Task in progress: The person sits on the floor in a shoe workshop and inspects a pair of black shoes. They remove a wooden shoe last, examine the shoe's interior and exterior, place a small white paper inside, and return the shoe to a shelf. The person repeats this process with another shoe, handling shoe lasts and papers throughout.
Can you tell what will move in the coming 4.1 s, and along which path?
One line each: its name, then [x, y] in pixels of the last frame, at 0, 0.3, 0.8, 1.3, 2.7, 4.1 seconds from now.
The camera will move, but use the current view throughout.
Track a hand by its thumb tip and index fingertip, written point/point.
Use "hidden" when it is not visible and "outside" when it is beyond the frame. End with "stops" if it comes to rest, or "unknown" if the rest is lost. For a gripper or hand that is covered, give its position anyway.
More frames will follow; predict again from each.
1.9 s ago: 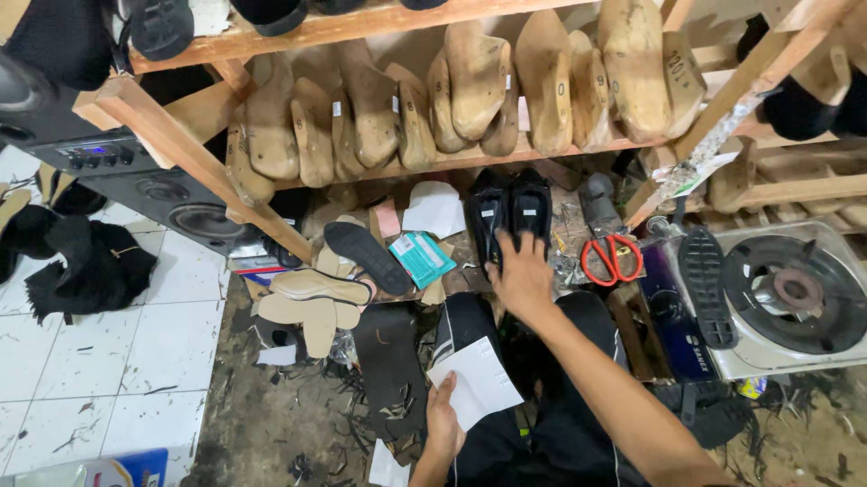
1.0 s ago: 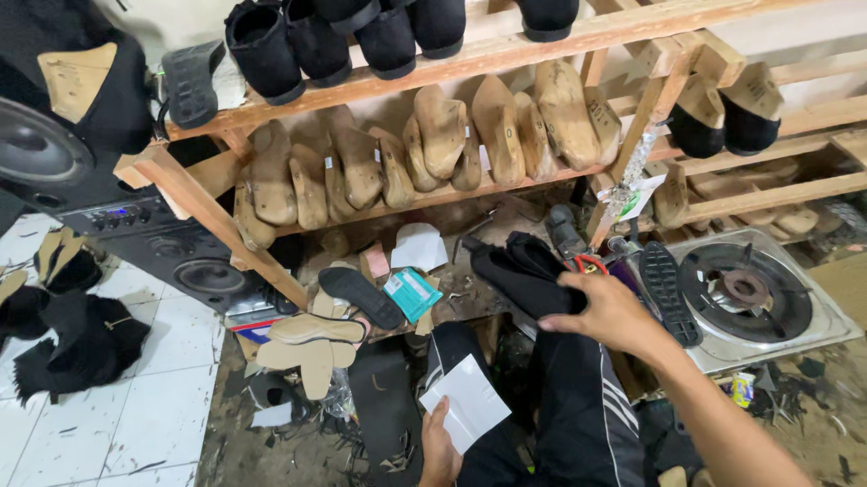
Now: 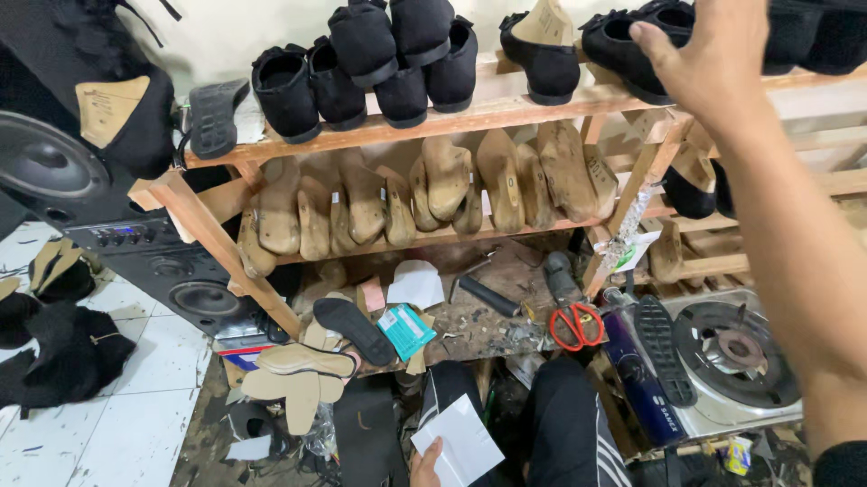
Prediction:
pair of black flat shoes: [648, 47] [679, 77] [679, 77] hidden hidden hidden
white sticker sheet: [458, 441] [466, 443] hidden hidden [507, 373] [495, 368]
black flat shoe with bow: [545, 65] [540, 70] [570, 278] [553, 400] [479, 406] outside
wooden shoe last: [545, 24] [547, 32] [599, 249] [562, 364] [522, 466] outside
left hand: [440, 429]/[444, 411] [439, 432]/[445, 419] [444, 316]/[430, 299] [525, 369]/[527, 366] [455, 375]/[475, 361] outside
right hand: [631, 38]/outside [538, 39]/[560, 25] [648, 272]/[610, 253] [593, 338]/[600, 342] outside/[528, 457] [500, 376]/[528, 356]

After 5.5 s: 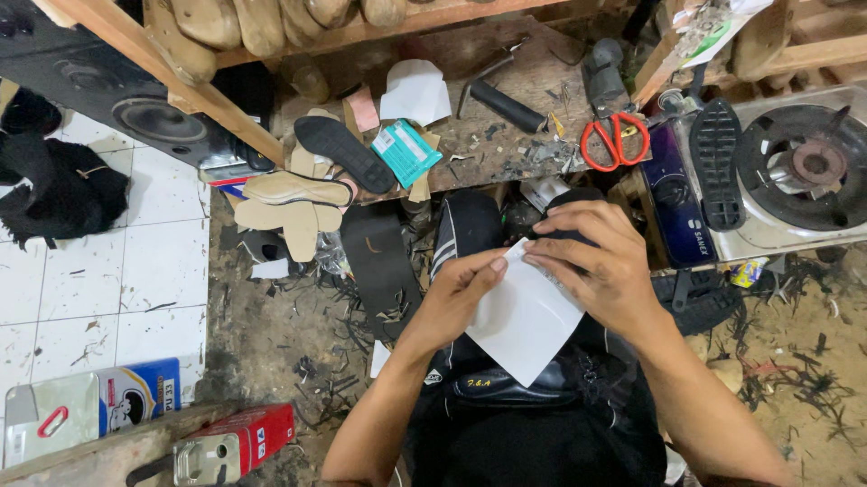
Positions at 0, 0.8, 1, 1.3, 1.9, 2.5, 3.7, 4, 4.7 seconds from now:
white sticker sheet: [524, 315] [507, 147] [503, 132] stops
black flat shoe with bow: [528, 386] [529, 378] [523, 382] [484, 294] [508, 234] [502, 233] outside outside hidden
black flat shoe with bow: outside outside outside outside outside outside outside outside [718, 122]
wooden shoe last: outside outside outside outside outside outside outside outside [774, 129]
small white label: hidden hidden hidden [574, 157] [507, 240] [506, 230] hidden hidden hidden
left hand: [503, 267]/[523, 257] [518, 338]/[523, 326] [515, 366]/[520, 354] [476, 306]/[467, 275] [518, 296]/[486, 225] [513, 291]/[486, 228] [474, 256]/[438, 225] [481, 233]/[469, 207] [529, 150]/[546, 138]
right hand: [534, 262]/[531, 243] [528, 129]/[561, 81] [527, 107]/[558, 58] [574, 188]/[585, 160] [518, 243]/[524, 234] [520, 221]/[526, 206] outside outside [810, 174]/[741, 147]

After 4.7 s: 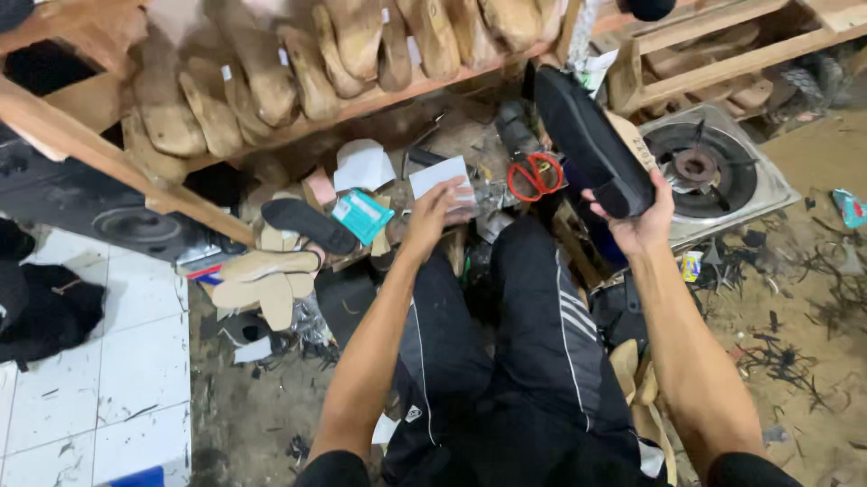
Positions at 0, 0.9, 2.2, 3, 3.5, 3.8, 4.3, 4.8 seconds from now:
white sticker sheet: [442, 183] [442, 183] [442, 183] [442, 183] [421, 245] [422, 244] [426, 247] [431, 245]
black flat shoe with bow: [591, 142] [514, 215] [477, 347] [486, 360] stops
wooden shoe last: [633, 141] [508, 185] [669, 372] [690, 349] stops
left hand: [454, 187]/[466, 176] [469, 221]/[477, 227] [429, 296]/[491, 300] [465, 311]/[468, 297] [417, 246]/[434, 230] [427, 248]/[431, 236] [430, 246]/[436, 237] [434, 242]/[440, 237]
right hand: [659, 166]/[611, 157] [548, 154]/[558, 161] [689, 397]/[665, 394] [461, 187]/[479, 158] [449, 247]/[459, 198] [462, 229]/[462, 206] [460, 228]/[464, 209] [462, 230]/[467, 219]

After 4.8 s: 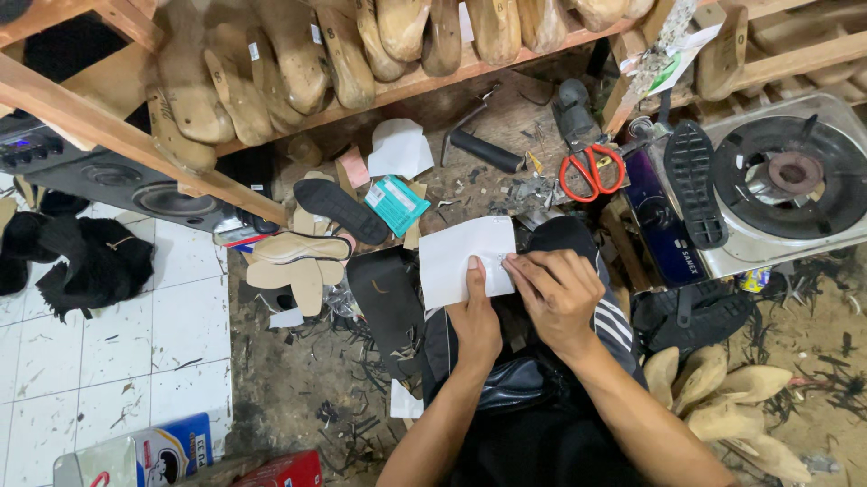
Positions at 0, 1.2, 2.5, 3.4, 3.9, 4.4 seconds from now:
white sticker sheet: [467, 260] [470, 258] [472, 158] stops
black flat shoe with bow: [524, 379] [524, 379] [512, 259] [518, 267] [496, 242] [776, 90]
small white label: hidden hidden [529, 268] [513, 262] [492, 223] [822, 55]
left hand: [472, 266]/[478, 256] [478, 258]/[487, 253] [475, 258]/[495, 237] [485, 273]/[500, 241] [494, 244]/[483, 219] [495, 255]/[471, 219]
right hand: [506, 265]/[513, 256] [517, 274]/[527, 267] [546, 269]/[548, 263] [522, 263]/[532, 252] [518, 355]/[528, 303] [724, 222]/[774, 223]

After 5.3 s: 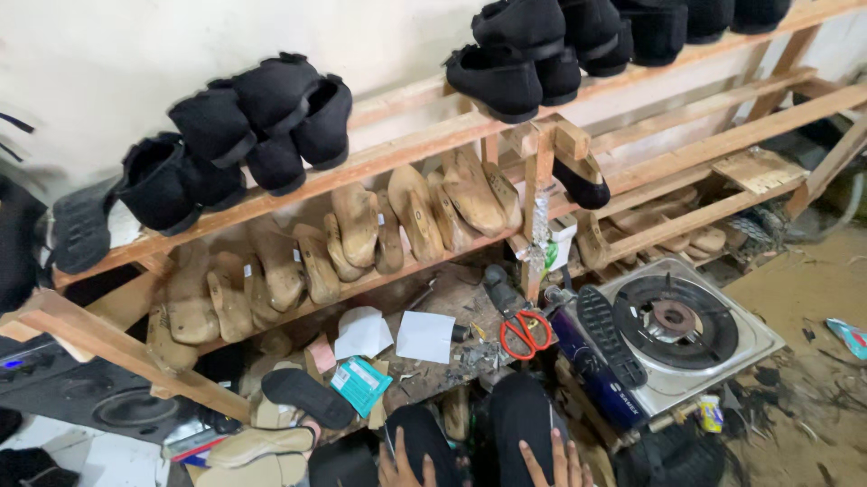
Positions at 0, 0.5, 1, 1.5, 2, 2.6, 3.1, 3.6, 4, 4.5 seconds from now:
glass of coffee: [272, 348] [272, 348] [272, 348] [272, 348] [272, 348] [272, 348] [275, 344] [390, 477] outside outside
left hand: [430, 446]/[397, 417] [424, 424]/[420, 418] [436, 458]/[444, 456] [427, 465]/[435, 458] outside/[439, 455] [282, 358]/[238, 355] [294, 328]/[263, 329] outside/[368, 426] outside outside
right hand: [523, 458]/[521, 416] [524, 482]/[534, 415] outside/[531, 439] outside/[526, 431] [489, 432]/[501, 380] [471, 405]/[481, 372] [463, 397]/[469, 369] [472, 410]/[478, 378] [481, 416]/[487, 385] [491, 415]/[498, 385]

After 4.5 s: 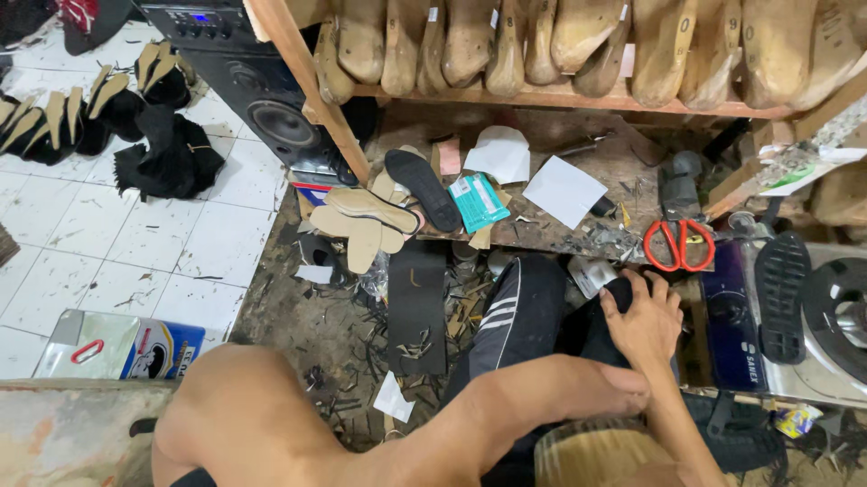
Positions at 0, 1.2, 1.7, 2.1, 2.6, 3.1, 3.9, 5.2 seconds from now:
black flat shoe with bow: hidden hidden hidden hidden hidden hidden [596, 287] [674, 318]
small white label: hidden hidden hidden hidden hidden hidden [596, 271] [662, 330]
glass of coffee: [596, 456] [407, 114] hidden hidden hidden hidden [419, 119] [419, 119]
left hand: outside/[652, 450] [423, 126]/[396, 107] [438, 93]/[406, 79] [476, 231]/[453, 202] [538, 352]/[535, 301] [535, 324]/[524, 285] [531, 210]/[634, 215] [602, 295]/[676, 322]
right hand: [603, 296]/[626, 273] [606, 280]/[628, 260] [605, 272]/[626, 251] [609, 282]/[631, 261] outside unknown

